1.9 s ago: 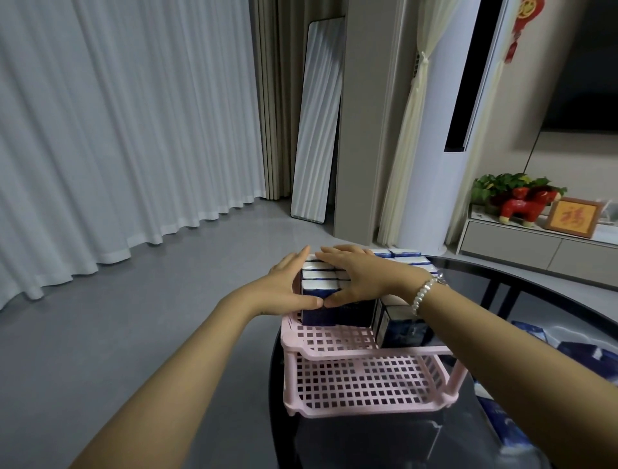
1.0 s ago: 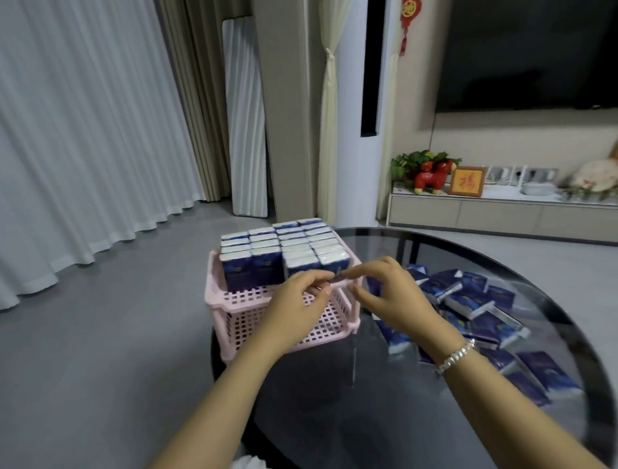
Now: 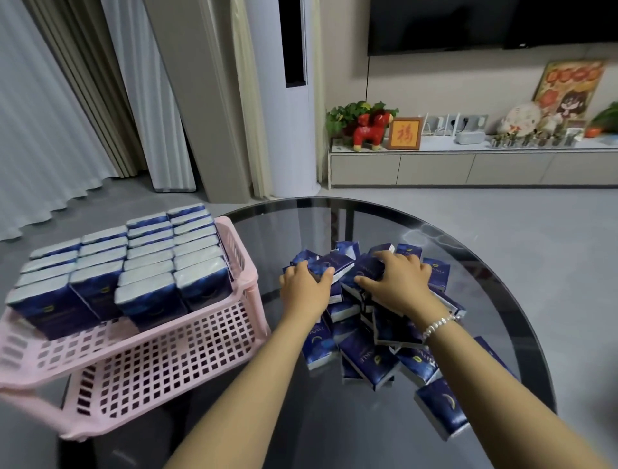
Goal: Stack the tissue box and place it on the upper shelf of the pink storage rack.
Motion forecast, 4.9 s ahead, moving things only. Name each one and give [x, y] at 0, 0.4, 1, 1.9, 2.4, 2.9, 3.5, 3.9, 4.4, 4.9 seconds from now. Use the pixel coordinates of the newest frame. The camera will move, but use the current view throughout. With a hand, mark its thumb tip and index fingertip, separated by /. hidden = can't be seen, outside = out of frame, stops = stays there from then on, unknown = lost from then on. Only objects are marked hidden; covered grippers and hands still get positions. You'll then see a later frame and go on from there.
blue tissue pack: [330, 265] [325, 265] [338, 306] hidden hidden hidden hidden [171, 443] stops
blue tissue pack: [369, 268] [364, 265] [345, 275] [337, 303] [304, 331] [204, 429] outside [178, 466] [187, 466] [182, 443]
blue tissue pack: hidden hidden hidden [387, 273] [360, 308] [264, 410] [206, 464] outside [237, 420] outside
left hand: [328, 264]/[304, 260] [328, 277]/[313, 254] [317, 273]/[322, 256] [332, 289]/[317, 276] [295, 304]/[296, 290] [194, 381]/[213, 372] [202, 459]/[190, 383] outside/[197, 407] [191, 432]/[186, 407] outside/[186, 416]
right hand: [355, 273]/[375, 253] [353, 263]/[362, 248] [356, 266]/[356, 270] [376, 292]/[390, 279] [368, 287]/[358, 283] [273, 379]/[258, 339] [213, 425]/[199, 378] [225, 461]/[203, 418] [246, 415]/[237, 377] [217, 466]/[222, 410]

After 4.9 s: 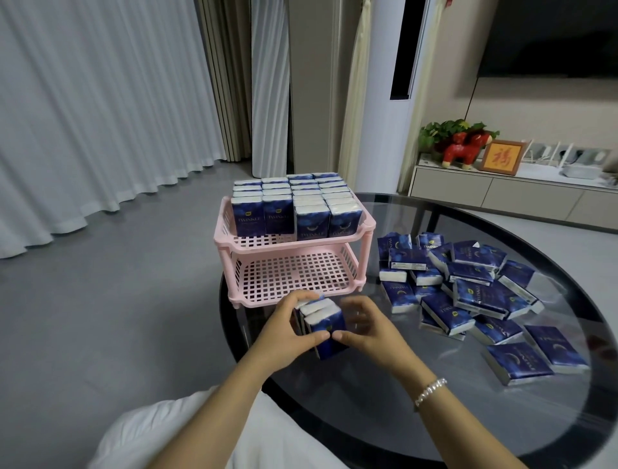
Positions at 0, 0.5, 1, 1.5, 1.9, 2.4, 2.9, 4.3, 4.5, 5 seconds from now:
blue tissue pack: [311, 305] [321, 308] [288, 226] [273, 191] [277, 193] [277, 201] stops
blue tissue pack: [317, 309] [323, 317] [291, 233] [275, 197] [277, 199] [277, 206] stops
blue tissue pack: [328, 332] [327, 340] [294, 263] [279, 222] [279, 218] [280, 222] stops
blue tissue pack: hidden hidden hidden hidden hidden hidden hidden [429, 305] [424, 308] [409, 317]
blue tissue pack: hidden hidden hidden hidden hidden hidden hidden [472, 301] [473, 310] [462, 312]
left hand: [328, 334]/[320, 296] [328, 343]/[313, 286] [289, 266]/[274, 212] [274, 218]/[259, 180] [277, 218]/[269, 180] [280, 218]/[272, 186] [326, 229]/[328, 215] [443, 312]/[413, 287] [431, 307]/[410, 288] [408, 308]/[394, 311]
right hand: [331, 335]/[337, 305] [333, 343]/[323, 303] [300, 262]/[293, 218] [280, 218]/[277, 185] [280, 219]/[277, 185] [277, 209]/[273, 185] [343, 226]/[340, 212] [470, 305]/[483, 276] [463, 316]/[480, 293] [462, 316]/[463, 304]

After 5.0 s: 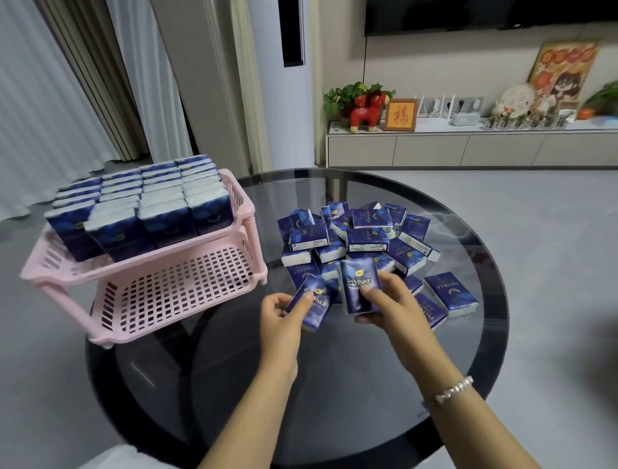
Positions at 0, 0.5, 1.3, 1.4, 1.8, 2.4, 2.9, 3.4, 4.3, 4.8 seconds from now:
blue tissue pack: [312, 302] [310, 278] [285, 267] [276, 271] [249, 289] [214, 320] [206, 317] [53, 238] [59, 208] hidden
blue tissue pack: [360, 284] [333, 278] [307, 269] [300, 272] [260, 290] [216, 333] [210, 326] [65, 250] [64, 216] [73, 219]
blue tissue pack: [367, 239] [367, 239] [354, 238] [348, 239] [281, 293] [224, 362] [216, 358] [71, 296] [69, 241] [74, 241]
left hand: [309, 293]/[295, 300] [331, 274]/[327, 268] [307, 258]/[306, 257] [297, 262]/[297, 259] [258, 284]/[269, 274] [227, 372]/[212, 312] [220, 359]/[191, 305] [72, 305]/[61, 241] [75, 252]/[55, 202] [77, 250]/[63, 196]
right hand: [360, 289]/[360, 275] [341, 274]/[340, 283] [352, 231]/[359, 222] [349, 234]/[350, 218] [280, 285]/[271, 262] [233, 361]/[213, 307] [219, 359]/[199, 310] [82, 290]/[58, 227] [67, 238]/[59, 192] [67, 236]/[63, 202]

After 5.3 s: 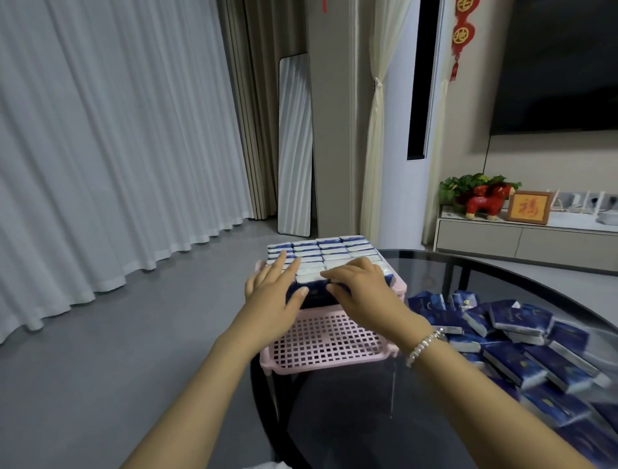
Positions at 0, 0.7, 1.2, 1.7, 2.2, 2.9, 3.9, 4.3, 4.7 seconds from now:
blue tissue pack: [494, 394] [494, 394] [496, 399] [464, 413] [433, 403] [430, 386] [422, 380] [412, 390] [420, 392]
blue tissue pack: hidden hidden [574, 449] [523, 452] [494, 421] [458, 410] [443, 403] [439, 401] [432, 394]
blue tissue pack: [557, 405] [557, 405] [557, 405] [557, 405] [557, 405] [557, 405] [501, 425] [486, 404] [455, 401]
left hand: [305, 284]/[298, 251] [513, 403]/[512, 387] [493, 393]/[493, 377] [470, 429]/[459, 384] [441, 416]/[435, 384] [454, 408]/[433, 370] [437, 391]/[415, 366] [438, 390]/[410, 366] [462, 400]/[423, 367]
right hand: [326, 280]/[319, 264] [555, 408]/[546, 379] [570, 445]/[584, 416] [511, 451]/[525, 415] [504, 419]/[511, 417] [463, 402]/[472, 407] [486, 416]/[510, 412] [495, 398]/[493, 400] [460, 396]/[467, 407]

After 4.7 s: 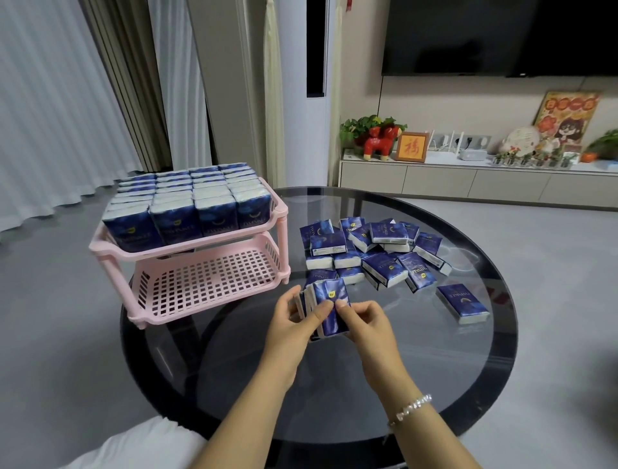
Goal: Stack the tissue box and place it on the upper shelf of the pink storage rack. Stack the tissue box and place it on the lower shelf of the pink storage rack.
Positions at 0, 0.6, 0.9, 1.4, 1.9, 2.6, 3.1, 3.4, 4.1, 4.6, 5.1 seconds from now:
blue tissue pack: [300, 307] [314, 294] [313, 294] [261, 273] [241, 241] [252, 235] stops
blue tissue pack: [311, 305] [317, 305] [317, 305] [265, 280] [245, 246] [254, 238] stops
blue tissue pack: [331, 307] [324, 329] [326, 326] [274, 303] [253, 267] [259, 252] stops
blue tissue pack: [322, 276] [322, 276] [322, 276] [322, 276] [322, 276] [322, 276] [322, 276] [322, 276] [308, 285] [311, 308] [296, 293]
left hand: [334, 304]/[307, 284] [326, 340]/[295, 277] [329, 334]/[288, 278] [275, 304]/[251, 268] [252, 267]/[232, 239] [261, 261]/[245, 239] [258, 261]/[246, 242] [253, 261]/[230, 247] [275, 285]/[280, 276] [299, 298]/[293, 289] [299, 294]/[293, 286]
right hand: [335, 302]/[342, 310] [330, 324]/[327, 280] [332, 321]/[326, 283] [283, 289]/[277, 264] [278, 270]/[284, 255] [279, 270]/[283, 257] [278, 270]/[282, 258] [280, 268]/[282, 256] [314, 275]/[313, 258] [316, 305]/[309, 292] [332, 274]/[331, 262]

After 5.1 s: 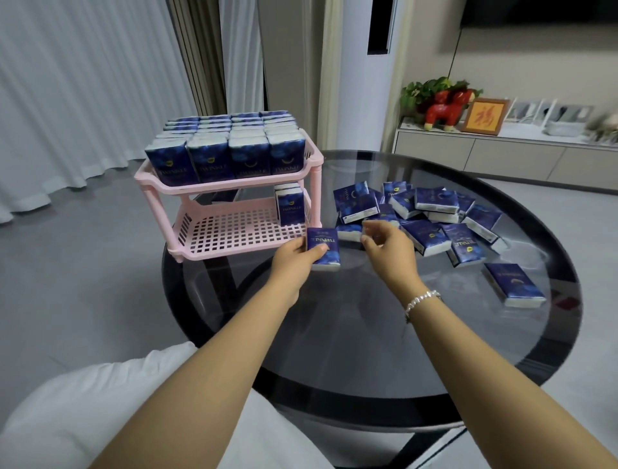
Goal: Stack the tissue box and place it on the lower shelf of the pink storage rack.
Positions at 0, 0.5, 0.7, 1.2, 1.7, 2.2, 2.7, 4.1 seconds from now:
blue tissue pack: [323, 248] [318, 239] [316, 241] [312, 240] [320, 256] [321, 240] [316, 241] hidden
blue tissue pack: [358, 207] [362, 204] [360, 202] [354, 238] [332, 236] [340, 242] [336, 244] [315, 237]
blue tissue pack: [426, 236] [426, 236] [426, 236] [426, 236] [426, 236] [417, 232] [407, 244] [335, 241]
left hand: [326, 248]/[322, 240] [319, 237]/[313, 234] [318, 240]/[312, 229] [311, 240]/[296, 231] [319, 224]/[332, 226] [339, 236]/[339, 231] [335, 236]/[336, 233] [336, 232]/[331, 231]
right hand: [364, 234]/[365, 222] [349, 203]/[371, 193] [357, 194]/[368, 186] [357, 236]/[365, 227] [334, 235]/[342, 219] [408, 221]/[419, 210] [404, 246]/[417, 233] [370, 214]/[395, 218]

